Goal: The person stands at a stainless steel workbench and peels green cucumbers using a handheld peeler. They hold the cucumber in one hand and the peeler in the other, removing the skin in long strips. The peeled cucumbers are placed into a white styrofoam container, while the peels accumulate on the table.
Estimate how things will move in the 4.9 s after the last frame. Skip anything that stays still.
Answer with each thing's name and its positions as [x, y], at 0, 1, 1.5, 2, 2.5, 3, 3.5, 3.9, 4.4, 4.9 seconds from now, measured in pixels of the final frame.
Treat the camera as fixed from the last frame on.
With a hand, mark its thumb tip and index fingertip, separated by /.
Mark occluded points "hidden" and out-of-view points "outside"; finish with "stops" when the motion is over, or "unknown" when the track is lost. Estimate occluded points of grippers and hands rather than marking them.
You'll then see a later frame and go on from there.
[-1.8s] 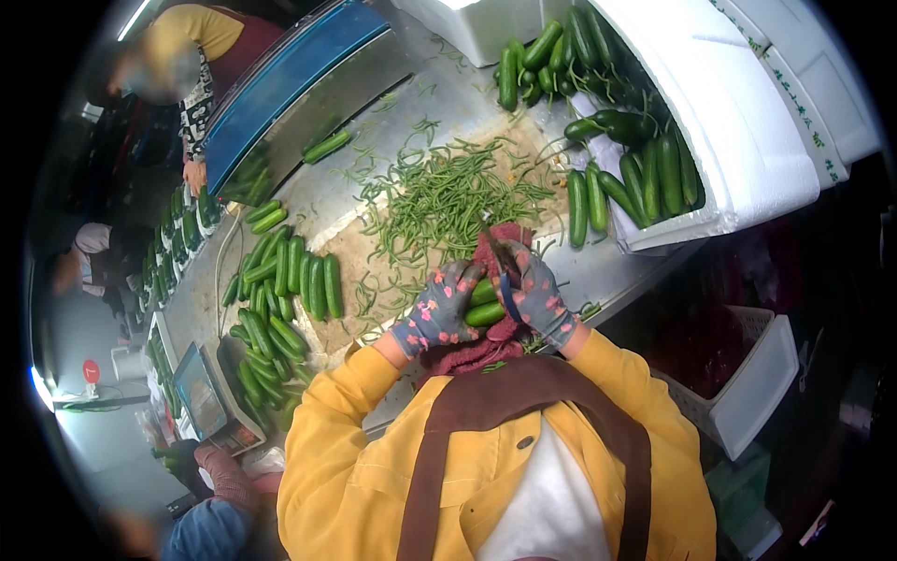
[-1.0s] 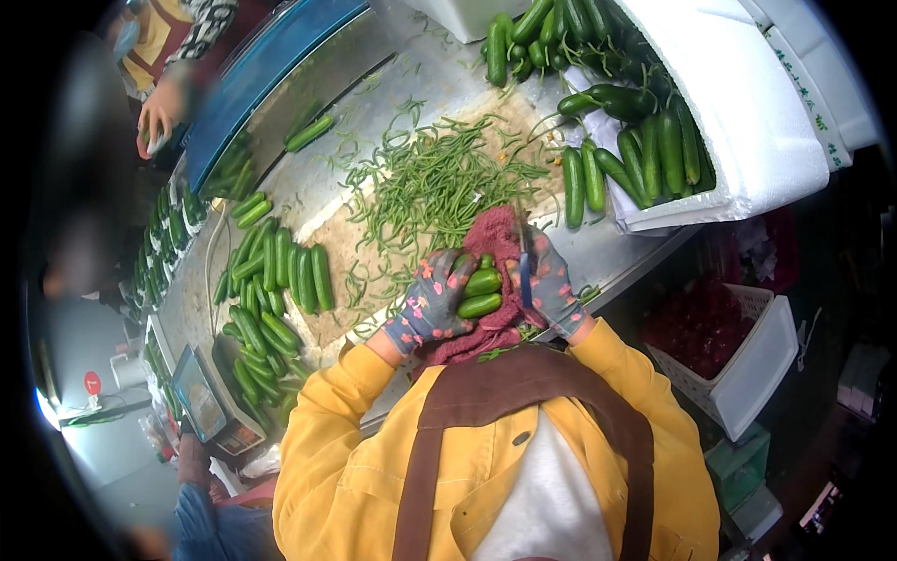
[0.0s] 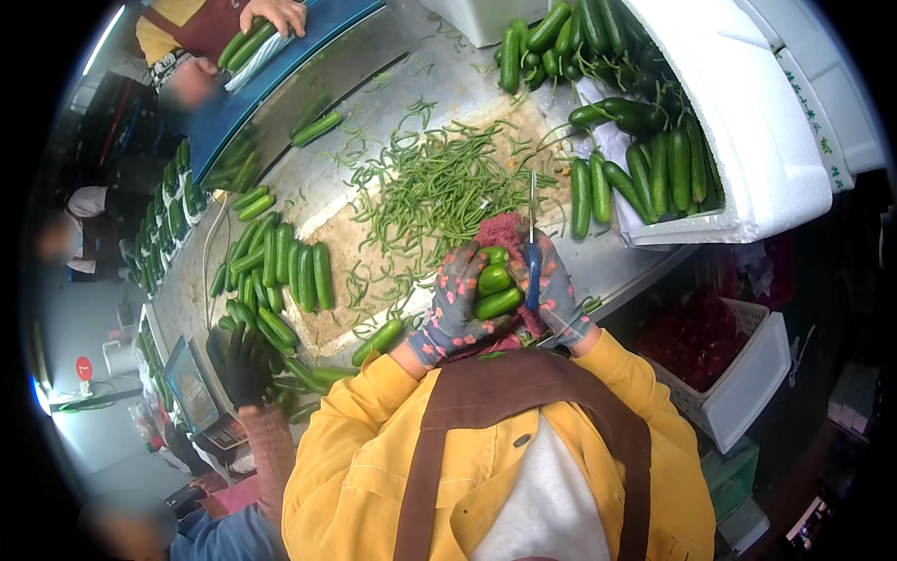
blue-handled scissors: [533, 250] [542, 238] [539, 243] [512, 285] [510, 277] [521, 275] [522, 263] [506, 271] [522, 296] [532, 299]
dark red cloth: [502, 273] [482, 291] [501, 287] [501, 275] [498, 287] [478, 302] stops
pair of green cucumbers: [495, 292] [488, 284] [498, 281] [492, 294] [484, 291] [400, 224] [442, 229] [446, 230] hidden hidden
green cucumber: [495, 257] [433, 60] hidden hidden hidden hidden hidden hidden hidden hidden
left hand: [504, 305]/[489, 255] [409, 38]/[423, 45] [502, 316]/[491, 245] [495, 315]/[489, 263] [487, 322]/[480, 268] [367, 214]/[402, 198] [403, 213]/[457, 203] [400, 216]/[450, 209] [487, 201]/[495, 178] [575, 201]/[599, 189]
right hand: [548, 243]/[523, 237] [557, 240]/[523, 239] [544, 246]/[521, 237] [507, 289]/[510, 252] [509, 285]/[509, 245] [518, 281]/[525, 246] [520, 279]/[520, 247] [503, 281]/[503, 252] [516, 307]/[521, 273] [522, 310]/[530, 274]

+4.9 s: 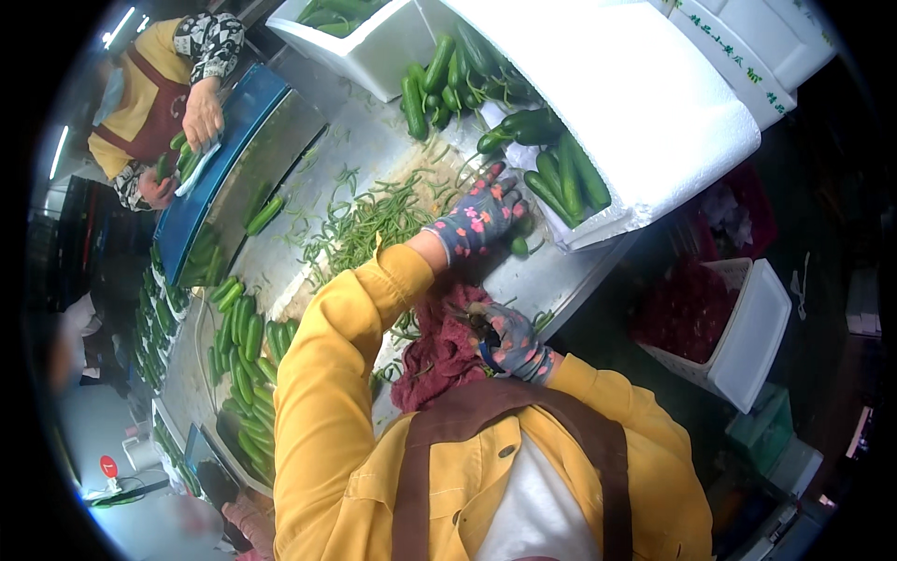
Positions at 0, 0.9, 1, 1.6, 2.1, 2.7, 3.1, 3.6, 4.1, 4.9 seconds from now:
blue-handled scissors: [481, 330] [469, 291] [481, 293] [465, 294] [468, 301] [478, 306] [455, 320] [431, 346] [448, 306] [536, 322]
pair of green cucumbers: [516, 229] [430, 315] [417, 312] [339, 292] [375, 286] [361, 287] [349, 287] [353, 278] [301, 307] hidden
left hand: [506, 224]/[525, 205] [440, 336]/[425, 289] [436, 334]/[420, 289] [317, 279]/[331, 262] [338, 272]/[364, 256] [349, 290]/[346, 247] [349, 303]/[338, 244] [329, 279]/[337, 251] [272, 308]/[281, 283] [576, 163]/[605, 144]
right hand: [475, 342]/[472, 308] [466, 295]/[463, 265] [469, 305]/[464, 265] [458, 305]/[463, 268] [457, 317]/[459, 280] [467, 308]/[459, 280] [446, 328]/[436, 285] [432, 350]/[415, 322] [454, 322]/[449, 287] [550, 302]/[514, 314]

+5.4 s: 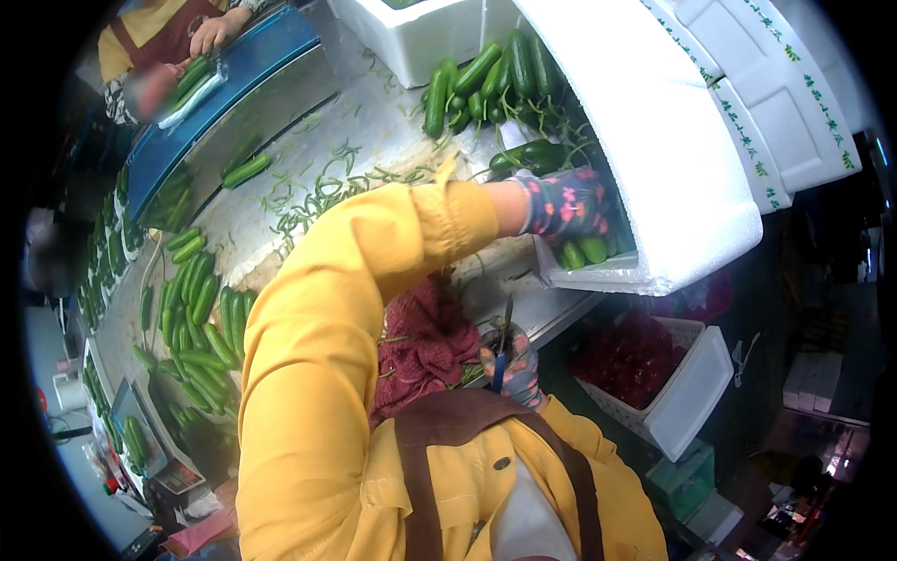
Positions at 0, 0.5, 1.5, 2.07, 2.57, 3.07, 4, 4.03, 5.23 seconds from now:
blue-handled scissors: [503, 348] [490, 340] [454, 322] [473, 322] [467, 315] [457, 315] [450, 324] [448, 325] [540, 356]
green cucumber: [593, 245] [431, 257] [429, 284] [385, 293] [388, 282] [371, 254] [320, 196] [317, 224] [396, 301]
green cucumber with long stem: [570, 252] [439, 281] [373, 257] [365, 287] [369, 284] [355, 264] [383, 293] [383, 293] [508, 344]
left hand: [570, 223]/[597, 215] [436, 304]/[443, 232] [389, 276]/[383, 249] [370, 301]/[386, 264] [382, 284]/[391, 261] [358, 262]/[364, 221] [346, 191]/[345, 184] [342, 216]/[341, 210] [418, 302]/[417, 284]
right hand: [495, 340]/[485, 333] [498, 330]/[475, 328] [450, 333]/[450, 307] [464, 337]/[470, 299] [485, 308]/[456, 310] [455, 330]/[460, 300] [449, 340]/[454, 308] [448, 340]/[453, 308] [529, 366]/[527, 333]

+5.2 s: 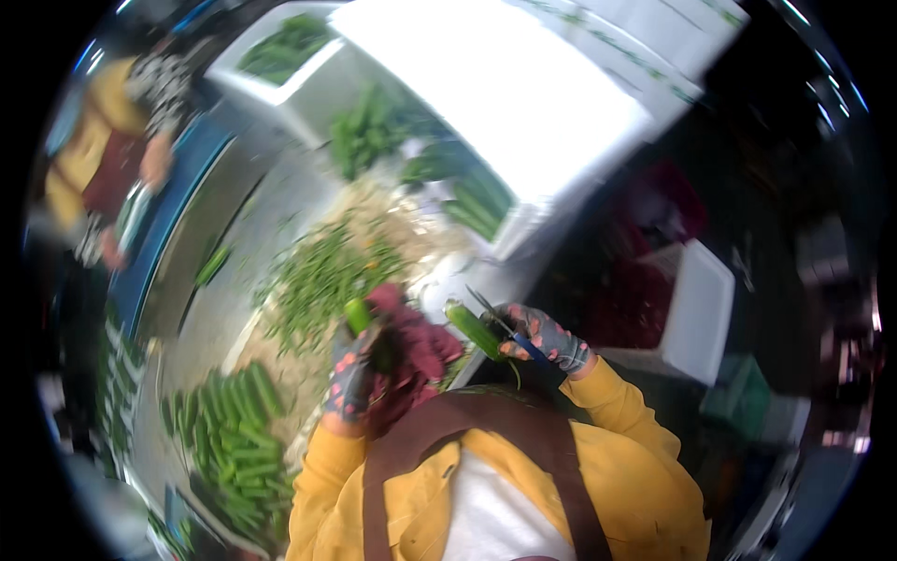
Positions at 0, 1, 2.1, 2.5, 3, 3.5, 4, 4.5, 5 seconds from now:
blue-handled scissors: [510, 331] [375, 215] [488, 331] [496, 303] [509, 287] [515, 292] [516, 296] [516, 286] [470, 305]
green cucumber: [362, 325] [355, 357] hidden hidden hidden hidden hidden hidden hidden
green cucumber with long stem: [474, 330] [337, 214] hidden hidden hidden hidden hidden hidden hidden
pair of green cucumbers: hidden hidden hidden hidden hidden hidden hidden [416, 188] [348, 305]
left hand: [379, 320]/[376, 306] [370, 345]/[371, 336] [483, 237]/[513, 203] [509, 217]/[511, 209] [510, 200]/[507, 200] [516, 210]/[519, 193] [517, 215]/[520, 190] [426, 221]/[405, 190] [231, 391]/[213, 369]
right hand: [504, 343]/[489, 314] [370, 219]/[363, 210] [493, 321]/[468, 321] [501, 293]/[483, 296] [501, 284]/[486, 293] [503, 282]/[489, 294] [509, 279]/[494, 295] [506, 275]/[490, 300] [482, 299]/[473, 331]

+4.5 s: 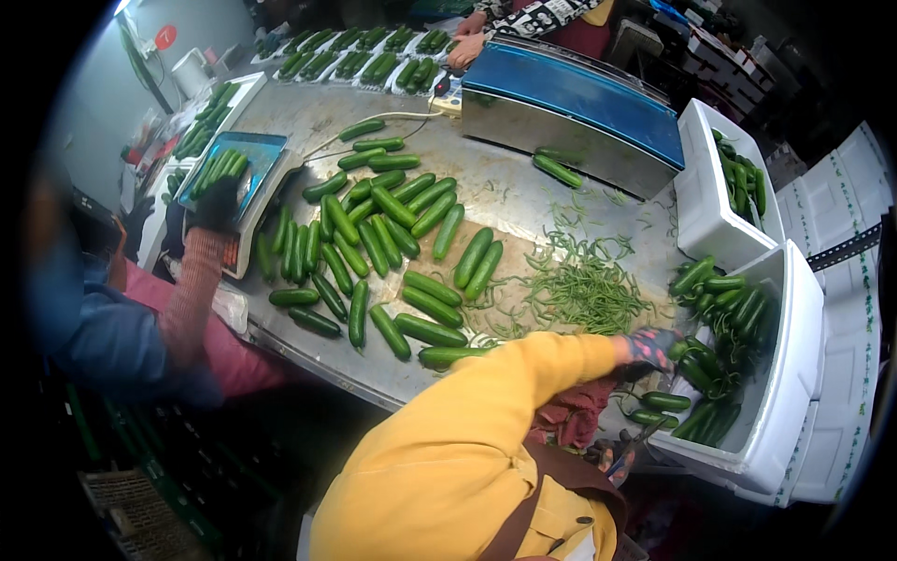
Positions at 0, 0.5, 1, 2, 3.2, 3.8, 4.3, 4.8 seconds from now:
blue-handled scissors: [626, 456] [606, 430] [593, 436] [588, 429] [579, 405] [606, 386] [604, 383] [573, 377]
dark red cloth: [572, 411] [572, 411] [572, 411] [572, 411] [548, 387] [546, 387] [539, 386] [536, 376]
pair of green cucumbers: [687, 353] [593, 339] [593, 339] [593, 339] [576, 336] [582, 353] [571, 337] [581, 312]
green cucumber: [451, 356] [451, 356] [451, 356] [549, 321] [489, 204] stops
left hand: [663, 370]/[675, 340] [455, 228]/[472, 201] [432, 221]/[436, 189] [544, 302]/[561, 311] [575, 372]/[591, 320] [580, 379]/[599, 340] [572, 306]/[579, 308] [585, 309]/[588, 295]
right hand: [632, 444]/[608, 441] [611, 436]/[588, 442] [604, 436]/[586, 424] [602, 428]/[592, 410] [576, 406]/[597, 391] [604, 386]/[612, 371] [596, 394]/[614, 370] [572, 380]/[588, 365]

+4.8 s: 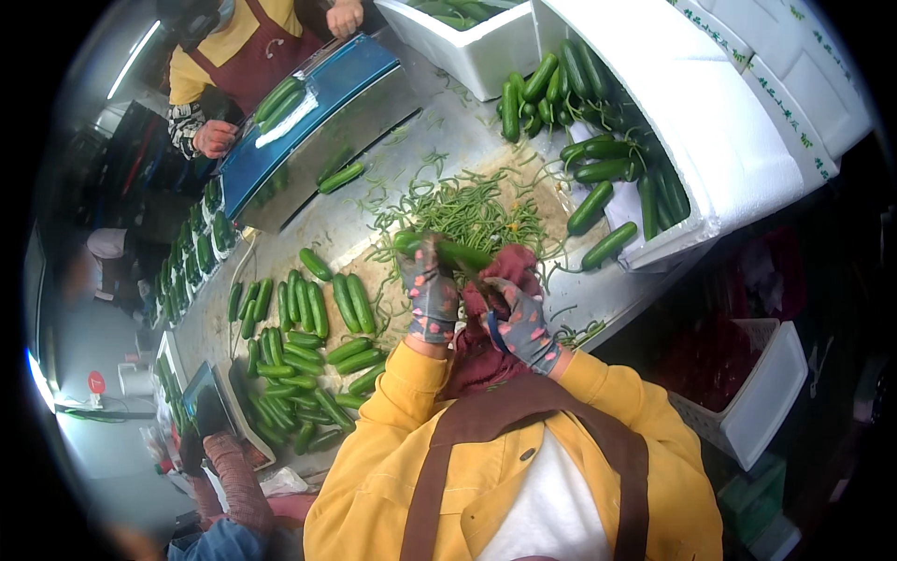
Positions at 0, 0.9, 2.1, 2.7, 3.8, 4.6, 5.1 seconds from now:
blue-handled scissors: [491, 303] [516, 297] [573, 335] [582, 329] [540, 256] [506, 278] [491, 311]
dark red cloth: [493, 316] [495, 335] [495, 335] [495, 335] [504, 314] [492, 326] [489, 325]
pair of green cucumbers: [444, 252] [411, 255] hidden hidden hidden hidden hidden
pair of green cucumbers: [600, 227] [600, 227] [607, 220] [590, 197] [485, 291] [482, 295] [409, 244]
left hand: [441, 248]/[433, 236] [417, 262]/[403, 211] [598, 263]/[605, 234] [590, 223]/[578, 175] [488, 300]/[491, 275] [486, 299]/[482, 276] [406, 232]/[404, 214]
right hand: [492, 306]/[492, 281] [507, 306]/[509, 273] [559, 338]/[564, 315] [578, 324]/[570, 315] [524, 269]/[531, 240] [492, 290]/[498, 262] [485, 317]/[485, 281]

